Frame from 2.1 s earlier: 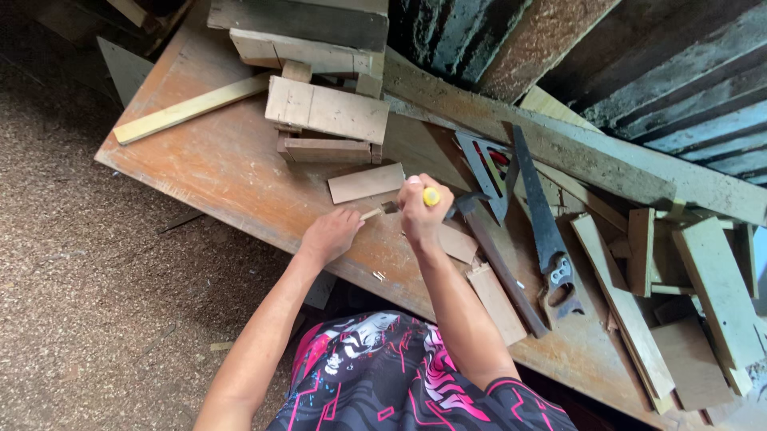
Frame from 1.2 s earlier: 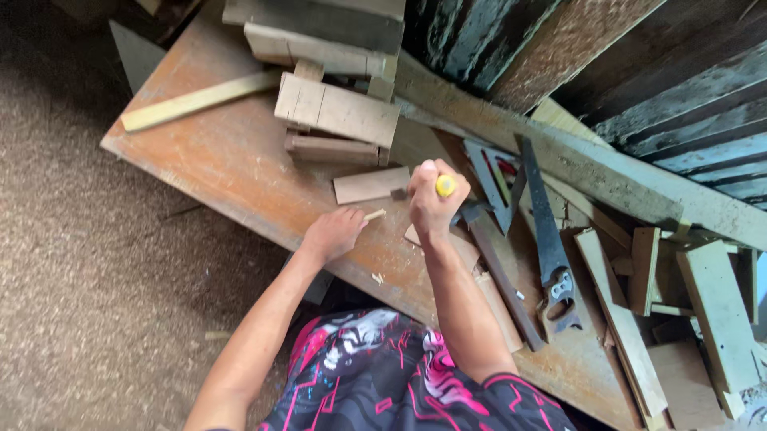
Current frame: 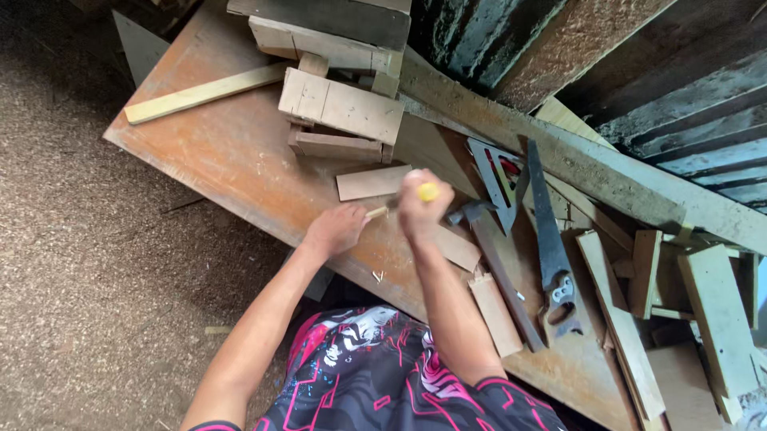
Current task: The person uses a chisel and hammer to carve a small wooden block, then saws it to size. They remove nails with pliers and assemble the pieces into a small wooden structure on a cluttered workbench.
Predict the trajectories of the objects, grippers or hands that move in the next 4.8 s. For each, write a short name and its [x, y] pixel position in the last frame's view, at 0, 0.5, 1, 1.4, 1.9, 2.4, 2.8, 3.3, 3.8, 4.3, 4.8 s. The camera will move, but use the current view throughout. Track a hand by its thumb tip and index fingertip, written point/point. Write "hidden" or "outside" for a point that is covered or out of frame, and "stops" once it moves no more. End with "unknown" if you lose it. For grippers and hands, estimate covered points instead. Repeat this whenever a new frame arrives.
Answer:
yellow-handled chisel: [417, 195] [411, 210] [413, 215] [436, 225] [451, 228] [485, 247] [489, 242] [470, 184] [457, 176] [470, 173] [460, 181]
small pale wooden board: [358, 220] [358, 223] [357, 227] [352, 235] [367, 232] [389, 239] stops
small pale wooden board: [373, 182] [373, 182] [373, 182] [373, 182] [373, 182] [381, 174] [393, 193] [395, 202] [396, 206] stops
left hand: [367, 224]/[360, 223] [368, 225]/[361, 223] [370, 233]/[364, 225] [373, 248]/[370, 226] [387, 249]/[394, 232] [392, 188]/[386, 165] [388, 200]/[390, 176] [389, 204]/[397, 197] stops
right hand: [410, 182]/[407, 201] [409, 186]/[410, 207] [404, 199]/[402, 216] [440, 200]/[432, 224] [465, 203]/[451, 224] [521, 229]/[496, 248] [515, 221]/[492, 240] [475, 155]/[458, 179] [460, 145]/[449, 171] [475, 152]/[458, 174] [469, 147]/[457, 171]

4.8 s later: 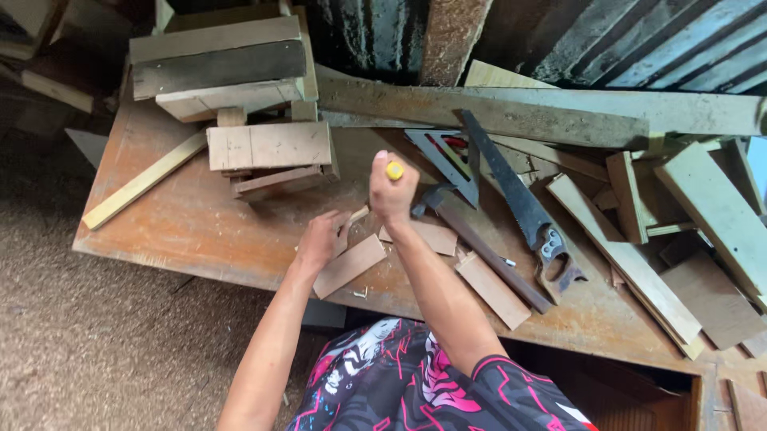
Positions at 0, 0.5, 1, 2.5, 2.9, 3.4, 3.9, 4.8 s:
yellow-handled chisel: [388, 177] [388, 169] [386, 186] [420, 193] [437, 198] [513, 218] [508, 218] [484, 218]
small pale wooden board: [343, 227] [342, 219] [341, 231] [325, 234] [350, 257] [324, 237] stops
small board with orange-brown face: [427, 236] [427, 236] [427, 236] [427, 236] [427, 236] [411, 227] [402, 244] [402, 247]
left hand: [346, 218]/[352, 209] [343, 222]/[349, 213] [342, 224]/[349, 210] [330, 252]/[310, 229] [351, 279]/[334, 253] [416, 257]/[420, 228] [417, 250]/[413, 240] [417, 248]/[415, 244]
right hand: [382, 142]/[382, 169] [381, 151]/[378, 177] [378, 157]/[376, 183] [417, 163]/[412, 190] [439, 168]/[429, 195] [516, 189]/[501, 217] [505, 190]/[496, 218] [484, 193]/[470, 216]

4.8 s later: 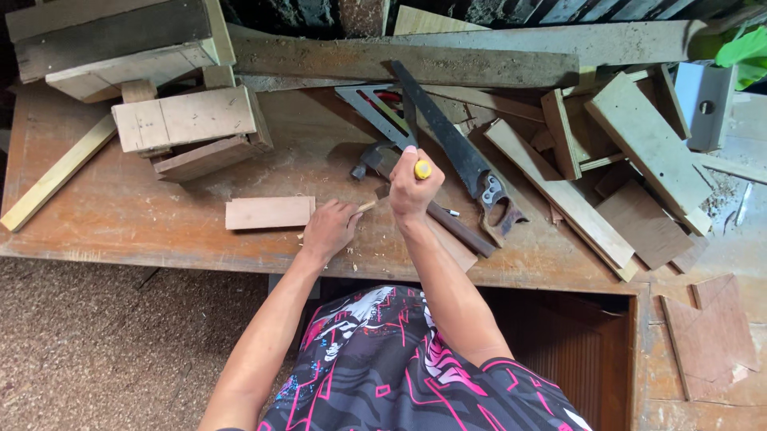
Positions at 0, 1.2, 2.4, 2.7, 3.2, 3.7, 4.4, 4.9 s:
yellow-handled chisel: [412, 176] [392, 186] [414, 177] [409, 184] [410, 179] [382, 198] [410, 175] [397, 187]
right hand: [409, 151]/[398, 176] [390, 150]/[391, 178] [408, 157]/[396, 183] [405, 159]/[392, 184] [404, 155]/[395, 182] [372, 160]/[377, 184] [407, 152]/[396, 179] [392, 169]/[385, 188]

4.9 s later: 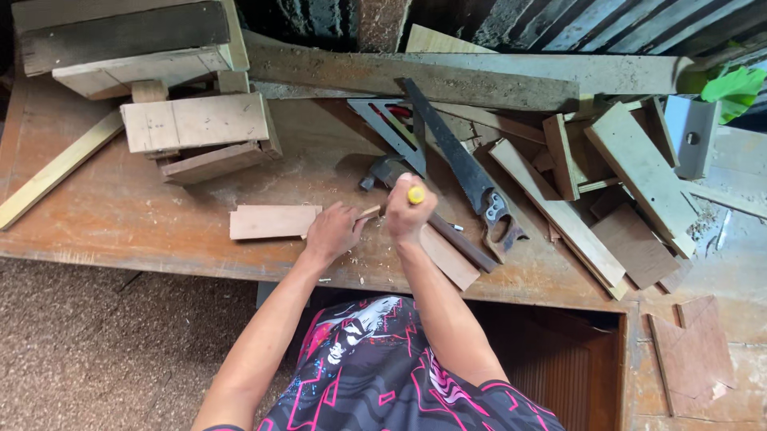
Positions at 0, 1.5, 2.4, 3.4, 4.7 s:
yellow-handled chisel: [409, 199] [444, 214] [455, 214] [419, 208] [447, 203]
left hand: [362, 224]/[358, 219] [332, 207]/[328, 196] [377, 229]/[362, 224] stops
right hand: [404, 181]/[396, 199] [443, 189]/[439, 214] [462, 190]/[451, 215] [421, 177]/[413, 203] [442, 177]/[430, 202]

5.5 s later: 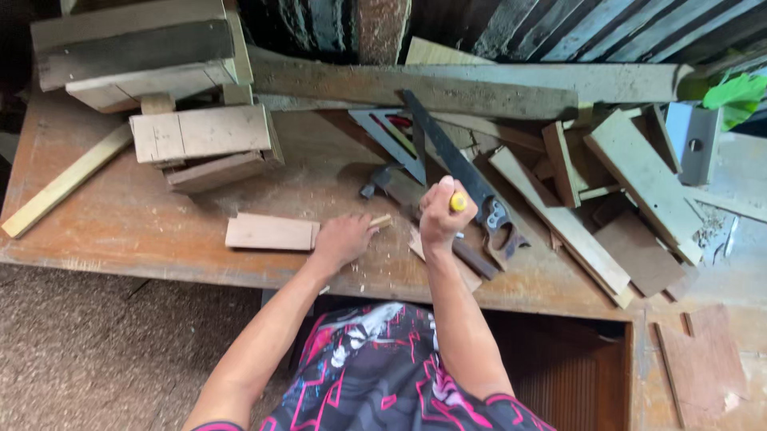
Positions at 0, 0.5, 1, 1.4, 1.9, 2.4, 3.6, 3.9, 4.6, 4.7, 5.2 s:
yellow-handled chisel: [446, 205] [418, 206] [449, 215] [466, 217] [474, 219] [482, 222] [437, 221] [439, 216] [453, 215] [435, 224] [447, 219]
small notched wooden board: [455, 263] [455, 263] [455, 263] [443, 260] [418, 261] [388, 236] [390, 242] [393, 236] [390, 238] [390, 248] [386, 242]
left hand: [375, 226]/[364, 219] [376, 231]/[365, 225] [367, 224]/[358, 202] [431, 281]/[442, 264] [418, 255]/[383, 244] [382, 247]/[385, 228] [392, 244]/[389, 236] [390, 246]/[391, 237] [387, 244]/[390, 233] [390, 245]/[392, 233] [389, 243]/[384, 235]
right hand: [443, 177]/[432, 201] [417, 183]/[412, 206] [448, 190]/[440, 215] [462, 198]/[457, 222] [473, 196]/[468, 222] [493, 197]/[483, 222] [442, 190]/[438, 217] [442, 194]/[438, 218] [458, 196]/[443, 220] [441, 190]/[428, 212] [453, 196]/[437, 217]

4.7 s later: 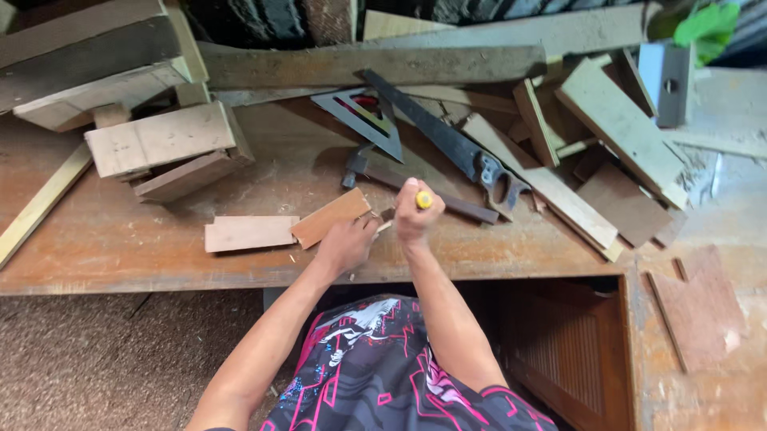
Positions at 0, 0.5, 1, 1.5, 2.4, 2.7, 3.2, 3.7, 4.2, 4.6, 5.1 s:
yellow-handled chisel: [413, 205] [424, 199] [430, 203] [412, 210] [430, 198] [430, 198] [410, 203] [424, 196] [415, 201] [412, 209] [407, 195]
right hand: [416, 169]/[405, 193] [427, 174]/[414, 198] [426, 179]/[419, 204] [415, 174]/[411, 196] [427, 181]/[416, 203] [426, 175]/[415, 201] [411, 173]/[404, 197] [419, 174]/[407, 197] [411, 184]/[405, 206] [409, 182]/[408, 203] [399, 170]/[399, 195]

